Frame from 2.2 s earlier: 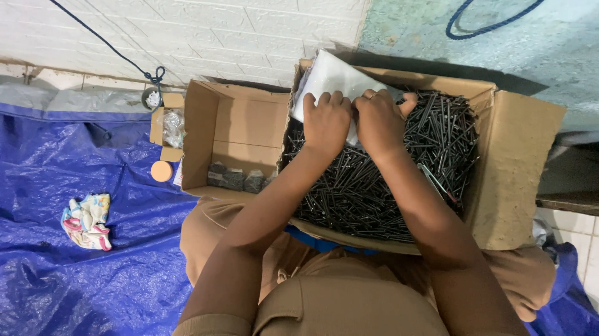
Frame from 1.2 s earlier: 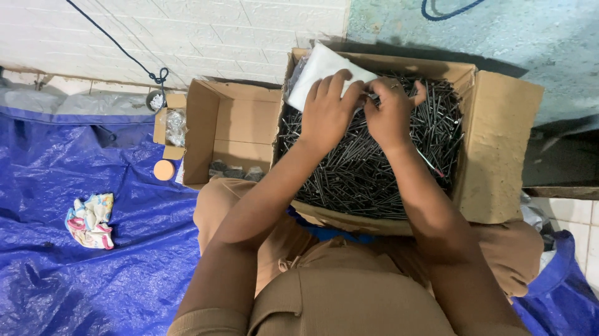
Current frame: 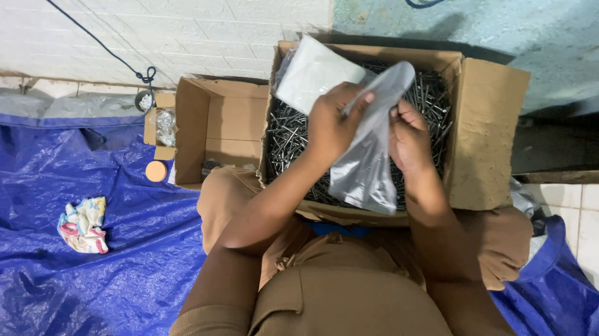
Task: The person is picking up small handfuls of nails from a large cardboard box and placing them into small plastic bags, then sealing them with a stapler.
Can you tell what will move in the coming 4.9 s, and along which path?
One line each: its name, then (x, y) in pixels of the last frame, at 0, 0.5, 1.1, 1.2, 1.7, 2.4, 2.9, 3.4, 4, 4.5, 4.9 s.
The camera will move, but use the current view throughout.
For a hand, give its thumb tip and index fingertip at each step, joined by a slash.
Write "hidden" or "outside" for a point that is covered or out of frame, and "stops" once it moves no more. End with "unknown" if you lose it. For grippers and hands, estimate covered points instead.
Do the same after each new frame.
small clear plastic bag: (373, 140) (396, 111) (371, 128) (370, 124) (370, 134) (375, 148) (378, 143) (374, 153) (374, 157) (381, 146) (377, 145)
left hand: (371, 95)/(371, 95) (373, 93)/(382, 87) (347, 146)/(352, 147) (352, 152)/(352, 143) (364, 155)/(367, 154) (371, 176)/(367, 167) (381, 176)/(373, 176) (361, 154)/(358, 149) (365, 145)/(374, 147) (361, 163)/(360, 147) (362, 161)/(371, 161)
right hand: (391, 108)/(384, 106) (417, 96)/(437, 84) (387, 155)/(382, 151) (386, 153)/(380, 152) (377, 160)/(374, 155) (399, 172)/(405, 156) (399, 133)/(409, 155) (379, 164)/(390, 157) (387, 161)/(383, 139) (398, 142)/(411, 149) (401, 153)/(390, 144)

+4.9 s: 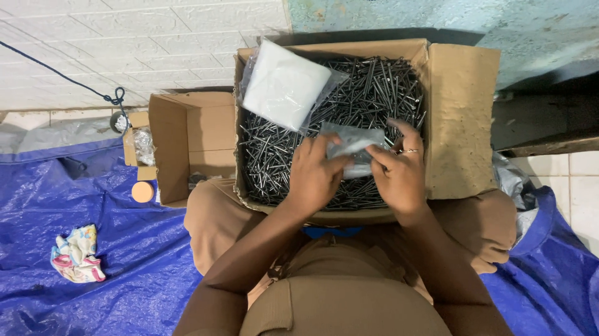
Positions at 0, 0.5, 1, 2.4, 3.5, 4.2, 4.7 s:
small clear plastic bag: (354, 147) (354, 154) (352, 146) (358, 148) (369, 147) (370, 145) (375, 149)
left hand: (341, 165)/(349, 164) (342, 155)/(343, 151) (336, 151)/(338, 148) (338, 159)/(357, 156) (347, 152)/(364, 142) (342, 152)/(362, 139) (350, 152)/(364, 138)
right hand: (379, 153)/(367, 146) (380, 148)/(368, 141) (369, 154)/(357, 141) (373, 142)/(373, 136) (398, 170)/(395, 162) (432, 167)/(419, 159) (404, 146)/(401, 134)

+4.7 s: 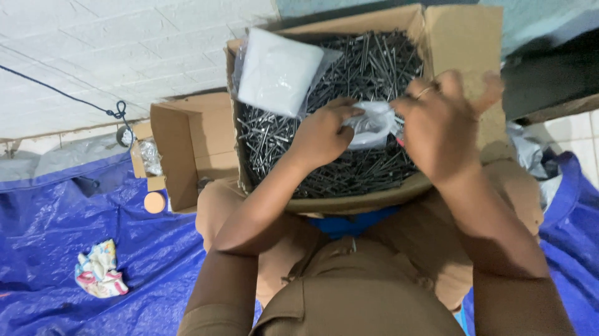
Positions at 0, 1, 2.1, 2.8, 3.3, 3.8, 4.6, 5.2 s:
small clear plastic bag: (371, 124) (364, 126) (358, 124) (361, 129) stops
small handful of nails: (409, 123) (389, 109) hidden hidden hidden hidden hidden hidden
small handful of nails: hidden hidden (403, 155) (361, 130) (353, 134) hidden hidden hidden
small handful of nails: hidden hidden hidden hidden hidden hidden (407, 122) (351, 134)
right hand: (400, 116)/(395, 103) (395, 111)/(390, 108) (407, 161)/(398, 150) (382, 125)/(372, 121) (376, 136)/(364, 135) (386, 155)/(383, 151) (418, 123)/(414, 121) (367, 130)/(364, 136)

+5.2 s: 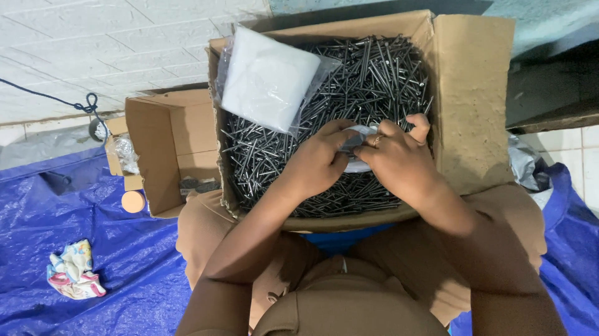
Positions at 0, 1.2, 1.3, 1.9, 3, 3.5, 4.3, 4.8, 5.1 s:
small handful of nails: hidden hidden hidden hidden hidden hidden (392, 169) (366, 149) (349, 152)
right hand: (368, 146)/(364, 152) (376, 164)/(373, 159) (380, 166)/(374, 157) (410, 169)/(409, 167) (373, 160)/(368, 158) (410, 126)/(404, 116) (397, 176)/(395, 164) (373, 152)/(373, 143) (366, 155)/(362, 158)

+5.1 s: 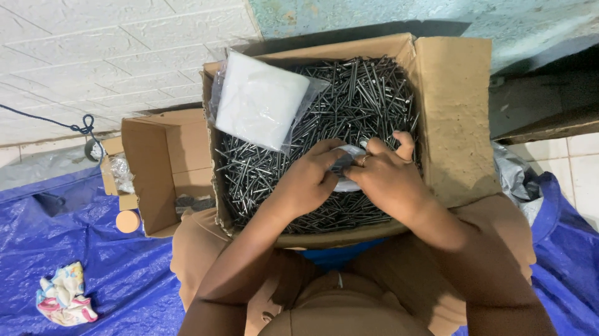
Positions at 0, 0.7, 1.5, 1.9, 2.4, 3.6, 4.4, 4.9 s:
small handful of nails: hidden hidden (401, 172) (354, 163) (339, 165) hidden hidden hidden
small handful of nails: hidden hidden hidden hidden hidden hidden (353, 157) (341, 169)
right hand: (357, 170)/(353, 174) (387, 188)/(377, 185) (424, 177)/(407, 169) (380, 166)/(369, 161) (358, 167)/(353, 169) (378, 194)/(373, 189) (355, 162)/(359, 142) (359, 171)/(351, 171)

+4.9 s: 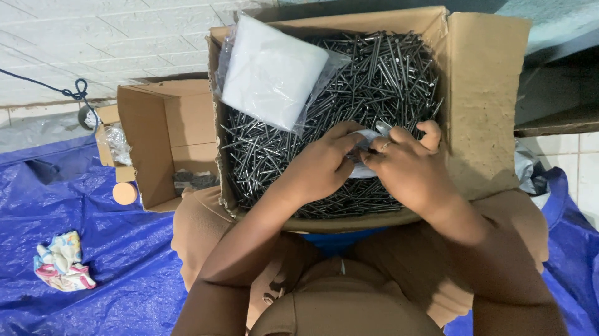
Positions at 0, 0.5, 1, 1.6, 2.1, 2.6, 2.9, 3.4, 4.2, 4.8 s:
small handful of nails: hidden hidden hidden (418, 164) (385, 146) (362, 154) (361, 157) hidden hidden hidden
right hand: (377, 156)/(368, 156) (407, 174)/(399, 164) (386, 189)/(375, 183) (422, 158)/(413, 163) (387, 151)/(387, 135) (385, 157)/(378, 152) (387, 164)/(374, 153) (405, 159)/(401, 152) (389, 167)/(390, 168) (400, 177)/(407, 163)

